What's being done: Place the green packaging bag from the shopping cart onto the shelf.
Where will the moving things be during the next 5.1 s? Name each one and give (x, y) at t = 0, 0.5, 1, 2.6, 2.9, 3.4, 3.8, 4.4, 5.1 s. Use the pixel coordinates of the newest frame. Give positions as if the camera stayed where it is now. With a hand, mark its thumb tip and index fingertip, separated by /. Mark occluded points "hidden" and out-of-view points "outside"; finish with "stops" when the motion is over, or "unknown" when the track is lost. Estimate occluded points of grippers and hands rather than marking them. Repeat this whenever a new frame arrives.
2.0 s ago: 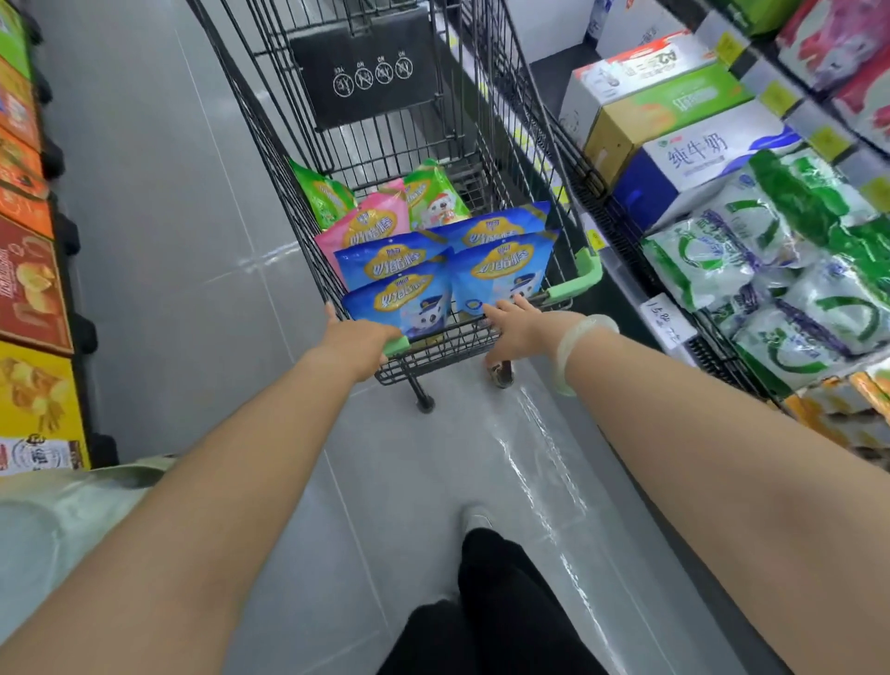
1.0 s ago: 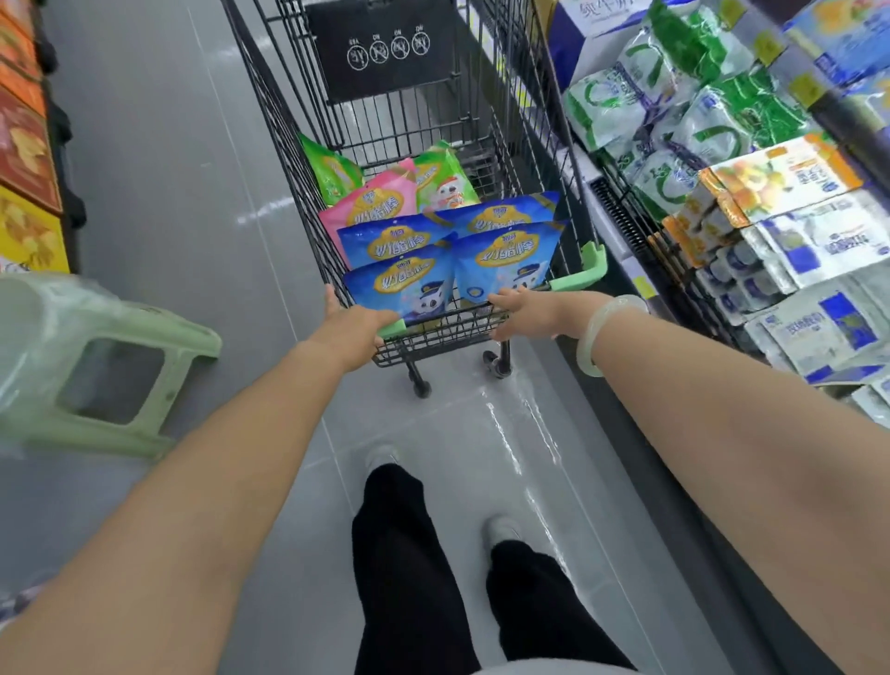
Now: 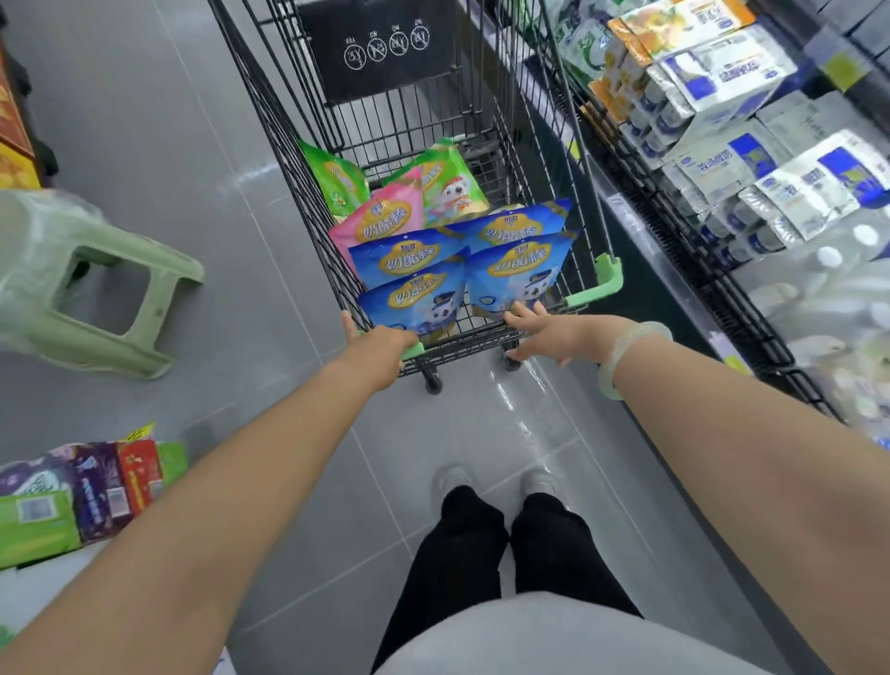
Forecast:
black wire shopping cart: (414, 167) (442, 212) (451, 208) (451, 208) (451, 208) (451, 208) (451, 208) (451, 208) hidden
green cheese stick bag: (337, 181) (337, 181) (337, 181) hidden (397, 225) (419, 159) outside outside outside
green cheese stick bag: (445, 185) (445, 185) (445, 185) (459, 235) (458, 235) (502, 160) (674, 22) outside hidden
left hand: (383, 355)/(410, 340) (413, 420)/(417, 411) (461, 279)/(450, 271) unknown
right hand: (512, 354)/(501, 311) (544, 391)/(550, 364) (535, 280)/(533, 287) (474, 218)/(478, 224) (473, 207)/(477, 218) (532, 177)/(529, 177) (708, 54)/(713, 38) outside unknown

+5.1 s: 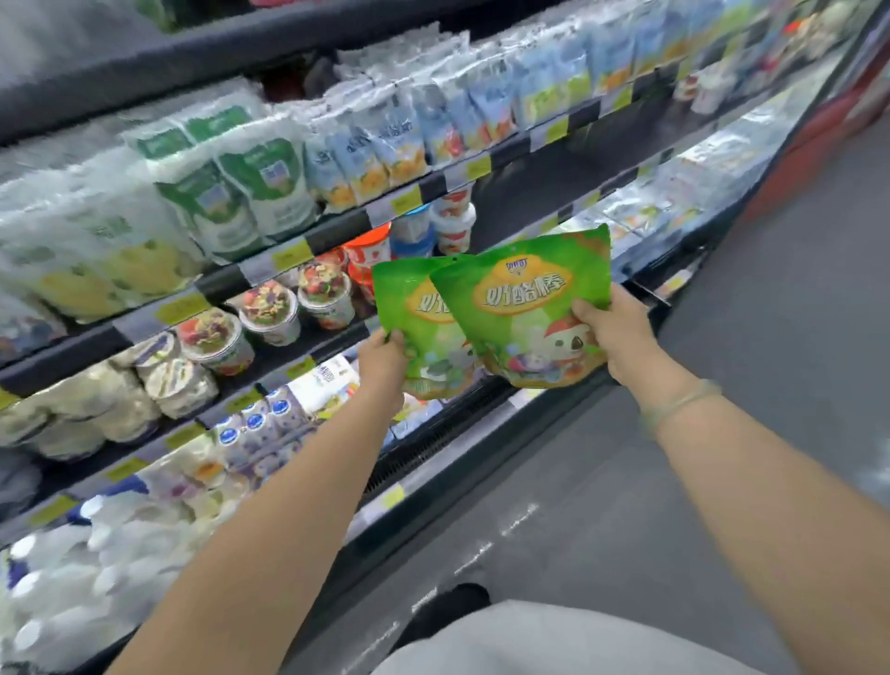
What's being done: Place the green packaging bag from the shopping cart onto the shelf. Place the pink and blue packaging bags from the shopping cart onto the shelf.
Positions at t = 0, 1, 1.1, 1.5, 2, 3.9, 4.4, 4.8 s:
green cheese stick bag: (421, 327) (547, 236) (545, 231) (522, 200) (496, 197) (469, 195) hidden hidden
green cheese stick bag: (531, 309) (629, 206) (630, 202) (625, 199) (603, 214) (515, 181) stops
left hand: (396, 335)/(410, 335) (523, 253)/(537, 247) (520, 238)/(527, 239) (511, 211)/(503, 216) (484, 197)/(481, 215) (493, 197)/(484, 203) (497, 242)/(473, 237) (445, 350)/(413, 357)
right hand: (572, 299)/(571, 287) (639, 202)/(636, 202) (639, 200)/(641, 197) (632, 200)/(640, 197) (611, 215)/(613, 213) (511, 197)/(505, 194) (514, 213)/(502, 211) (448, 287)/(435, 295)

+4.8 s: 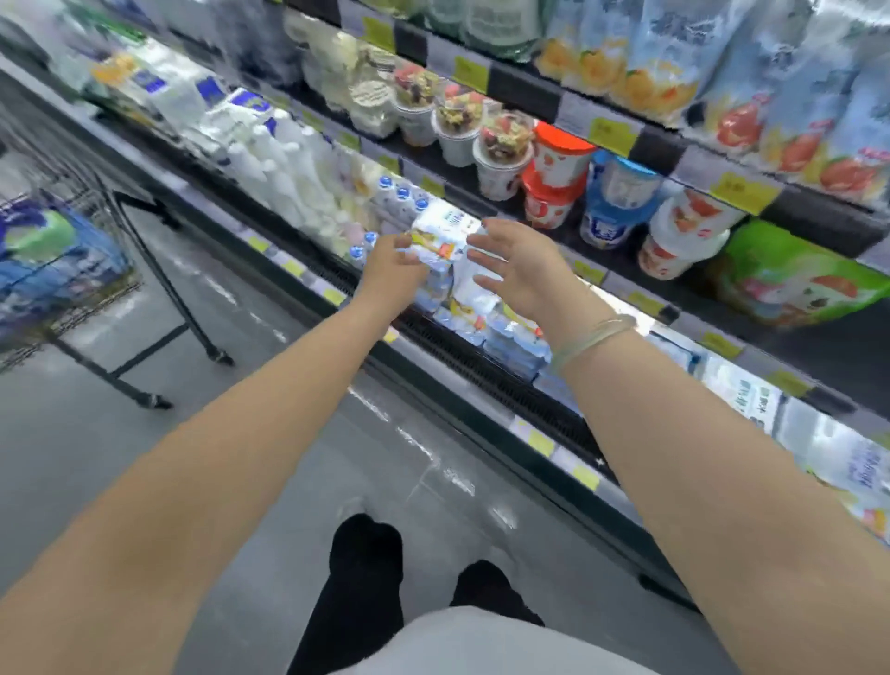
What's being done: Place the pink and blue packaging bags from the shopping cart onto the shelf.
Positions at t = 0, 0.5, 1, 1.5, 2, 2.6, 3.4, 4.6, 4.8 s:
left hand: (424, 265)/(411, 242) (86, 259)/(81, 251) outside outside outside outside outside outside outside
right hand: (484, 226)/(475, 222) (76, 217)/(85, 220) outside outside outside outside outside outside outside

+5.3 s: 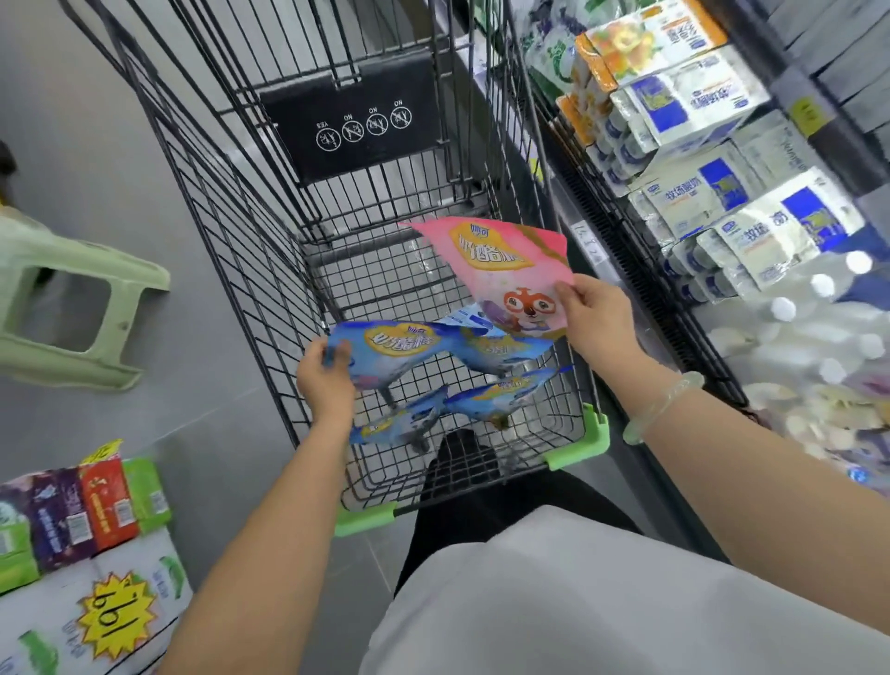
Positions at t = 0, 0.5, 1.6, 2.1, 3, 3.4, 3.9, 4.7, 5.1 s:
pink cheese stick bag: (503, 274) (733, 264) outside outside outside outside outside outside outside
blue cheese stick bag: (389, 349) (504, 294) outside outside outside outside outside outside hidden
left hand: (344, 338)/(346, 355) (418, 285)/(429, 314) outside outside outside outside outside outside outside
right hand: (559, 283)/(552, 313) (764, 290)/(750, 310) outside outside outside outside outside outside outside

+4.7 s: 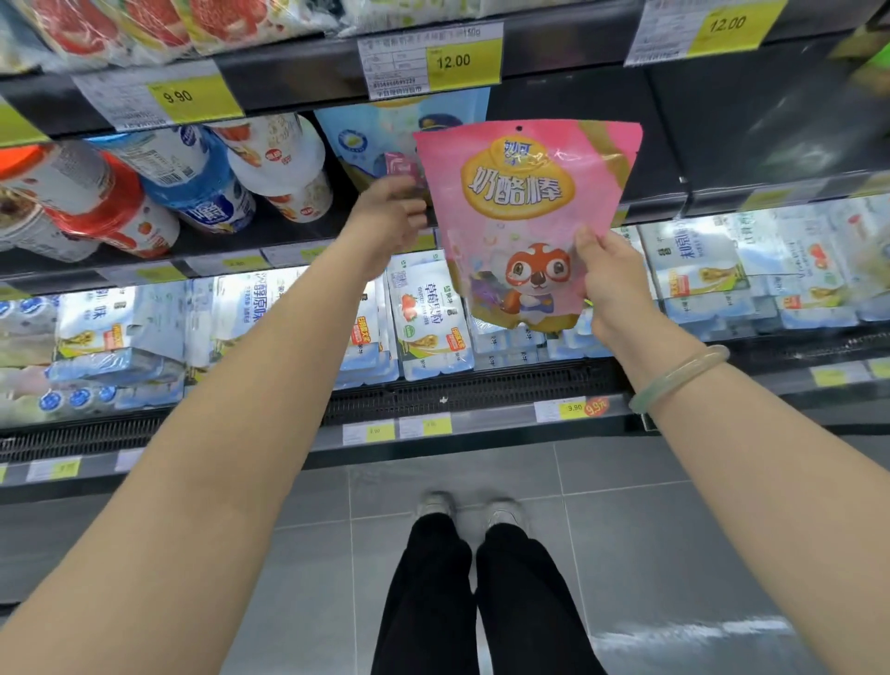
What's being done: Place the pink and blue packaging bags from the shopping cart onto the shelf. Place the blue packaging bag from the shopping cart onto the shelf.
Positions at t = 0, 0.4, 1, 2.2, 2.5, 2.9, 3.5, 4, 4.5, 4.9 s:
pink cheese stick bag: (524, 223) (414, 195) (397, 166) (400, 161) (400, 161) hidden hidden hidden hidden hidden
left hand: (408, 243)/(420, 191) (350, 210)/(353, 213) (377, 212)/(351, 205) (292, 259)/(282, 240) outside outside outside outside outside outside
right hand: (576, 225)/(561, 238) (477, 182)/(476, 184) (440, 173)/(457, 195) (320, 234)/(336, 235) outside/(2, 389) outside outside outside outside outside

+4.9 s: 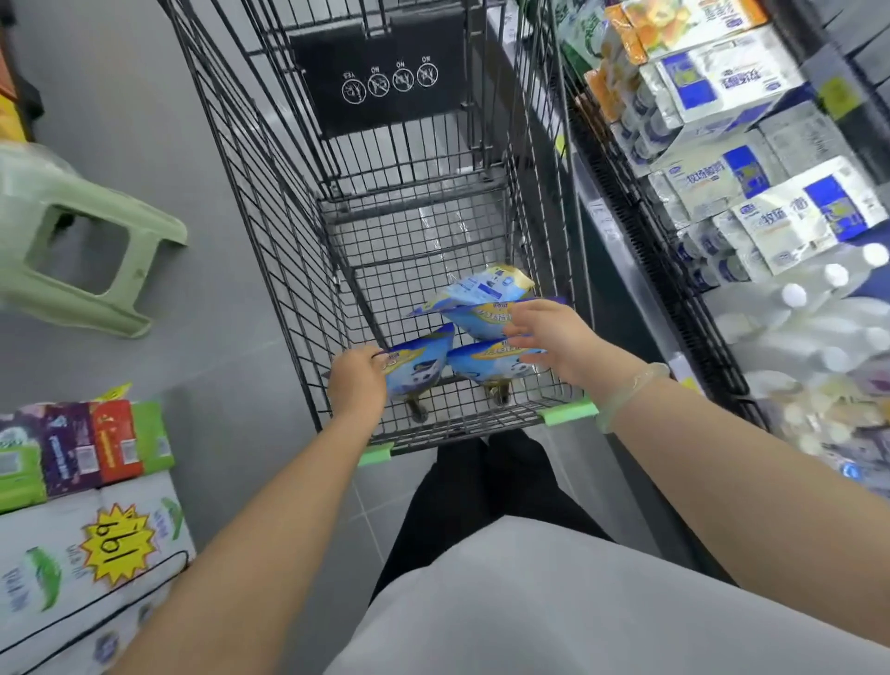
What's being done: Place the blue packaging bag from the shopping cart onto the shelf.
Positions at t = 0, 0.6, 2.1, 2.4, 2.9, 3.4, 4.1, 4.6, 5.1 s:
blue cheese stick bag: (412, 365) (461, 237) (572, 220) (582, 214) (594, 220) (613, 198) (796, 462) outside outside
blue cheese stick bag: (487, 320) (487, 320) (475, 295) (478, 295) (442, 231) (443, 181) (602, 344) outside outside
left hand: (374, 352)/(382, 358) (401, 185)/(415, 191) (464, 307)/(448, 287) (449, 282)/(451, 290) (375, 228)/(378, 242) (370, 183)/(374, 200) (532, 298)/(525, 333) outside outside
right hand: (512, 319)/(503, 316) (496, 246)/(485, 221) (603, 245)/(583, 250) (607, 243)/(590, 247) (614, 243)/(603, 254) (642, 228)/(625, 244) (810, 500)/(793, 503) outside outside

